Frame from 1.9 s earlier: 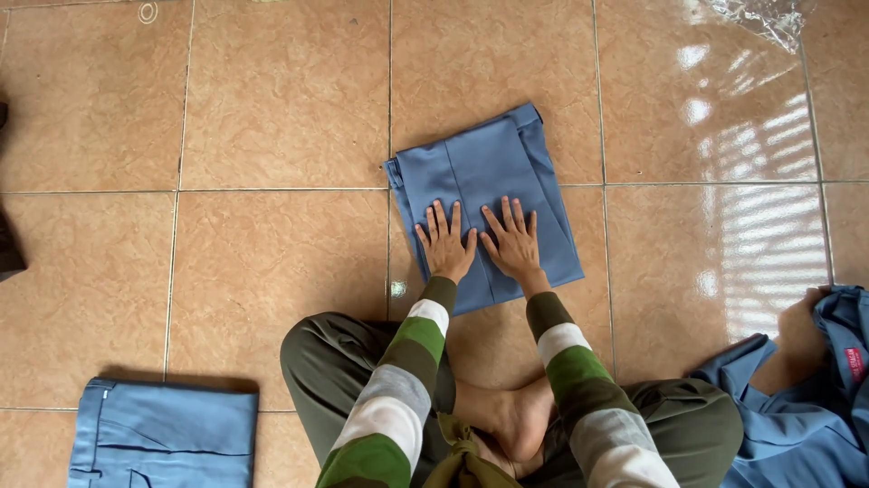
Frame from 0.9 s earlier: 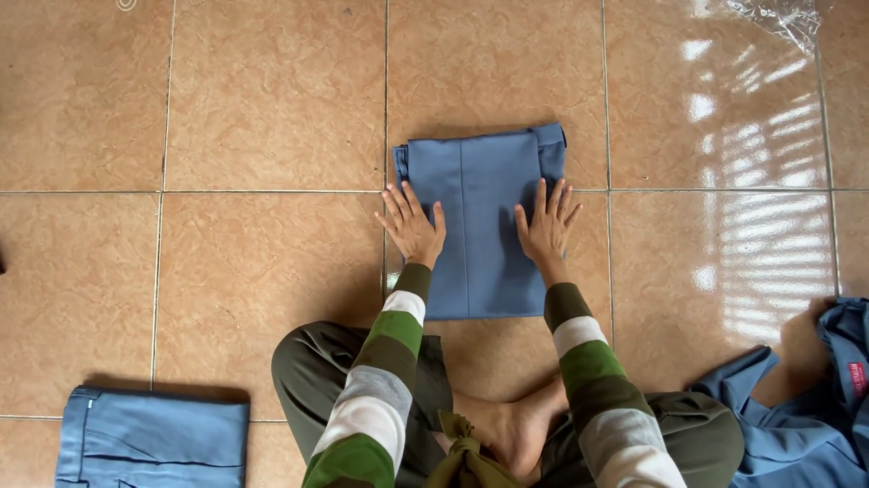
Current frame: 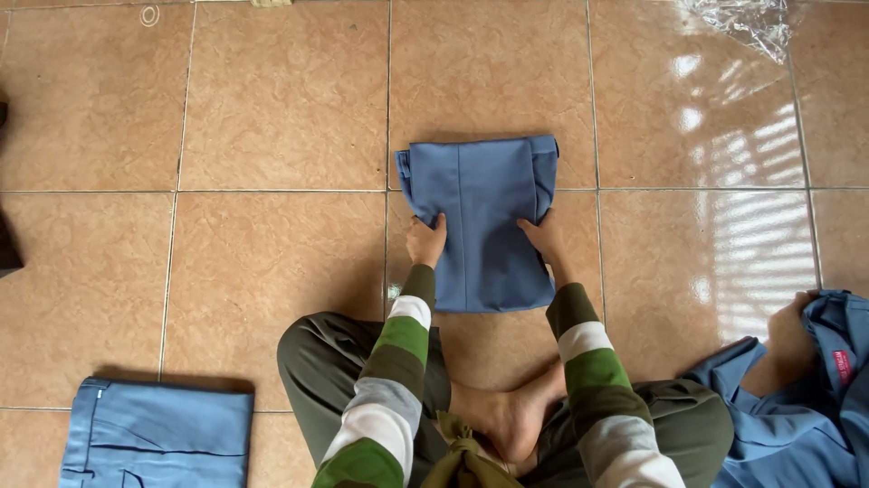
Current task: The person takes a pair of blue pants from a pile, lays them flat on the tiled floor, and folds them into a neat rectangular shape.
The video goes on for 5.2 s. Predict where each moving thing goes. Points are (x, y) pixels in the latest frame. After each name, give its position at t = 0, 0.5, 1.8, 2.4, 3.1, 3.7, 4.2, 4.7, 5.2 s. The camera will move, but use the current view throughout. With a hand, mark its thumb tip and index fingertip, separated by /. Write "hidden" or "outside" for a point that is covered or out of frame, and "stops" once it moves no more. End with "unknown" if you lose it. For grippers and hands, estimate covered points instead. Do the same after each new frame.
blue pants: (479, 224) (506, 224) (514, 228) (504, 228) (504, 228) (497, 232) (510, 230) (457, 208) (324, 235)
left hand: (443, 214)/(421, 221) (463, 207)/(442, 207) (449, 216)/(438, 225) (500, 263)/(487, 231) (487, 230)/(470, 197) (456, 221)/(424, 219) (466, 205)/(443, 202) (400, 200)/(390, 197) (260, 248)/(255, 251)
right hand: (511, 220)/(540, 210) (548, 212)/(568, 192) (444, 248)/(448, 214) (526, 250)/(546, 223) (514, 222)/(534, 195) (539, 227)/(561, 232) (555, 220)/(566, 214) (511, 194)/(525, 180) (378, 202)/(385, 183)

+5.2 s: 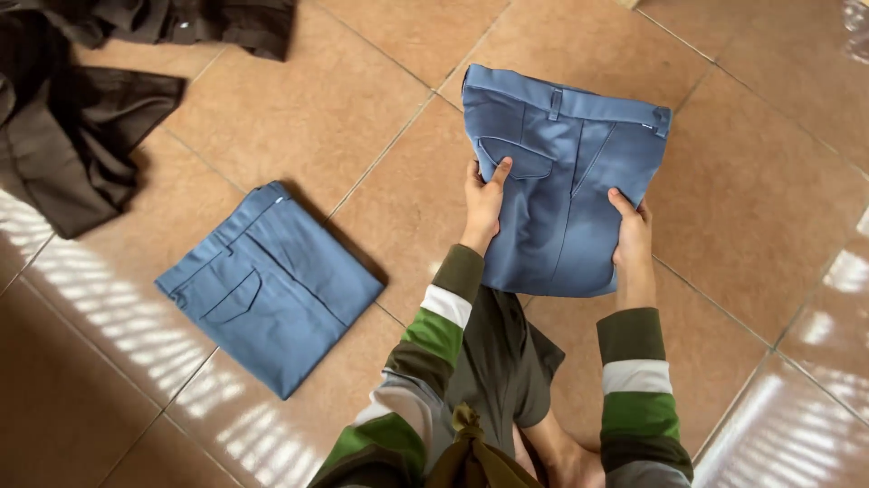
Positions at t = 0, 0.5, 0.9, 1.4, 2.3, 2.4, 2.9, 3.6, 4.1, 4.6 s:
blue pants: (561, 186) (418, 183) (317, 228) (287, 260) (309, 257) stops
left hand: (505, 156)/(495, 154) (351, 182)/(336, 180) (249, 239)/(228, 245) (267, 271)/(225, 274) (282, 278)/(249, 264) (277, 281)/(251, 263) (283, 276)/(235, 277) (285, 270)/(237, 279) (344, 227)/(298, 217) (501, 158)/(465, 133)
right hand: (612, 193)/(625, 182) (447, 170)/(463, 157) (337, 200)/(347, 187) (312, 239)/(307, 199) (286, 237)/(289, 204) (277, 260)/(273, 228) (346, 201)/(365, 177) (326, 237)/(337, 209) (370, 219)/(380, 189) (503, 181)/(519, 151)

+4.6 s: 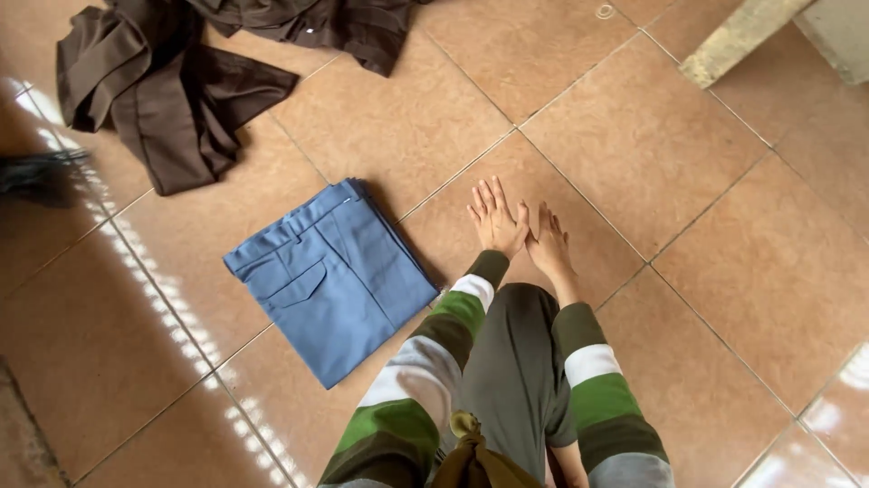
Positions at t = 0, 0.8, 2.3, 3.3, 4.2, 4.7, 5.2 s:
blue pants: hidden hidden outside outside outside outside (867, 390)
left hand: (525, 207)/(495, 178) (691, 304)/(678, 267) outside outside outside outside (823, 379)/(817, 331)
right hand: (524, 229)/(542, 203) (691, 316)/(723, 309) outside outside outside outside (863, 427)/(813, 438)

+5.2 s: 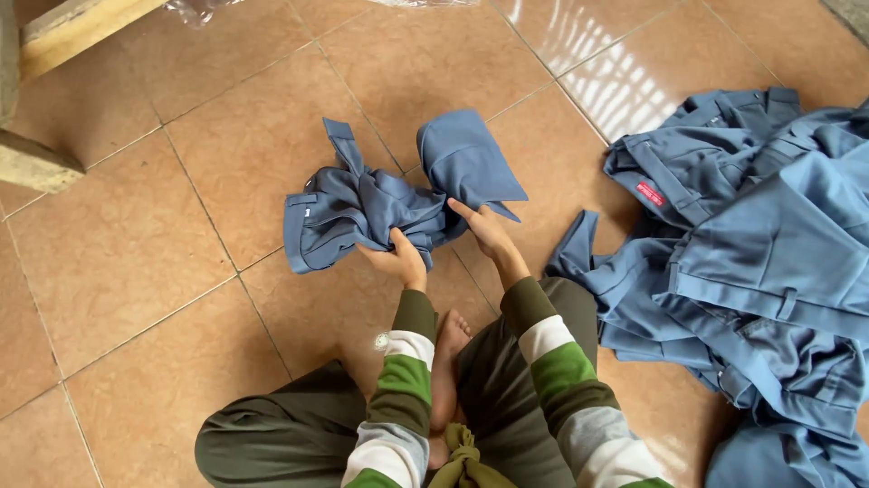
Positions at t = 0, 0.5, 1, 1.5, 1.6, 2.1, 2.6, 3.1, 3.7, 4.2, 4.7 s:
blue pants: (405, 201) (345, 233) (301, 254) (350, 239) (350, 241) (341, 253) (355, 262) (369, 247) (350, 254) (360, 249) (341, 259)
left hand: (393, 229)/(350, 227) (352, 247)/(322, 252) (319, 261)/(286, 271) (378, 306)/(366, 302) (381, 314)/(372, 312) (307, 281)/(280, 286) (238, 305)/(221, 331) (325, 289)/(317, 270) (288, 283)/(292, 280) (342, 291)/(329, 273) (266, 282)/(256, 280)
right hand: (440, 201)/(464, 213) (384, 222)/(405, 221) (327, 222)/(363, 220) (382, 237)/(391, 230) (374, 250)/(386, 226) (346, 291)/(346, 278) (423, 210)/(435, 207) (361, 272)/(363, 252) (344, 284)/(333, 287) (321, 284)/(324, 250) (326, 221)/(355, 227)

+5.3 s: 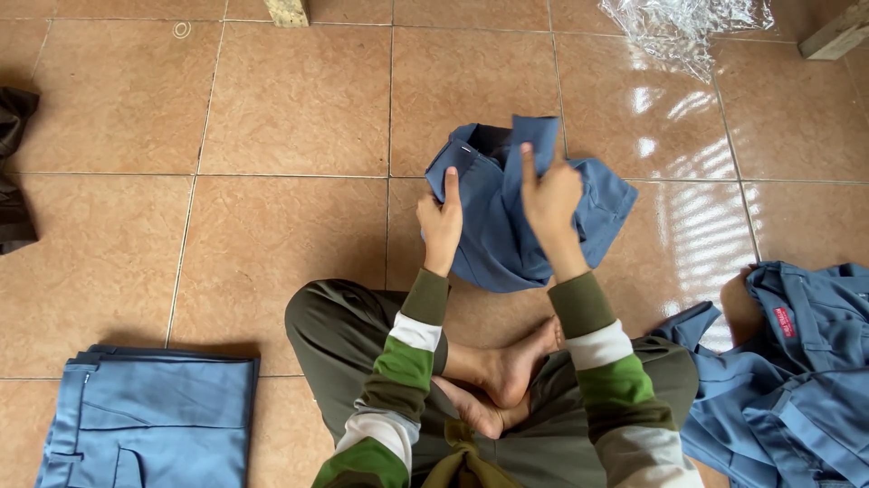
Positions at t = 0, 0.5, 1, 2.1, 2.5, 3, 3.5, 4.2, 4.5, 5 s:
blue pants: (524, 210) (531, 217) (515, 209) (516, 194) (574, 130) (507, 204) (507, 195) (472, 210) (468, 214) (511, 146)
left hand: (450, 171)/(455, 208) (493, 177)/(482, 180) (420, 151)/(417, 138) (424, 138)/(425, 125) (388, 150)/(385, 142) (379, 226)/(336, 235) (459, 218)/(474, 192) (362, 208)/(363, 193) (369, 220)/(367, 200) (386, 186)/(385, 160)
right hand: (521, 148)/(548, 152) (468, 226)/(476, 170) (547, 264)/(542, 243) (564, 216)/(558, 212) (625, 172)/(649, 147) (518, 260)/(517, 260) (527, 238)/(528, 237) (529, 265)/(529, 251) (547, 261)/(549, 248) (648, 128)/(652, 121)

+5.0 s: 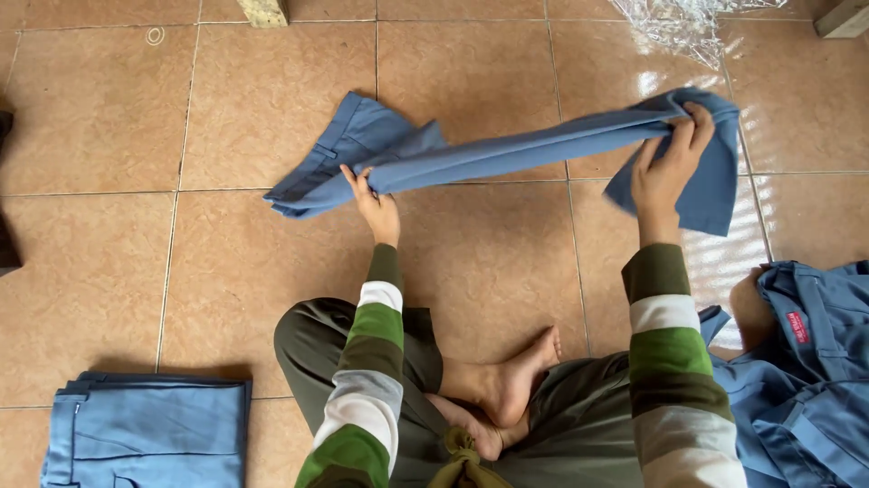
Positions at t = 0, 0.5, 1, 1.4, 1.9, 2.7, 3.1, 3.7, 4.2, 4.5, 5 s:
blue pants: (509, 153) (482, 202) (483, 211) (460, 213) (403, 208) (394, 205) (384, 202) (402, 195) (397, 220) (406, 221) (396, 216)
left hand: (379, 194)/(376, 167) (429, 258)/(407, 241) (447, 240)/(423, 213) (416, 234)/(377, 211) (502, 291)/(501, 247) (457, 235)/(463, 223) (425, 224)/(432, 209) (435, 228)/(437, 209) (464, 295)/(473, 284) (475, 267)/(472, 247) (435, 260)/(404, 224)
right hand: (658, 134)/(662, 126) (570, 265)/(584, 243) (587, 288)/(604, 270) (568, 289)/(578, 258) (517, 263)/(516, 248) (588, 251)/(583, 233) (578, 246)/(576, 235) (623, 212)/(614, 197) (573, 304)/(578, 268) (534, 278)/(552, 260) (525, 264)/(545, 244)

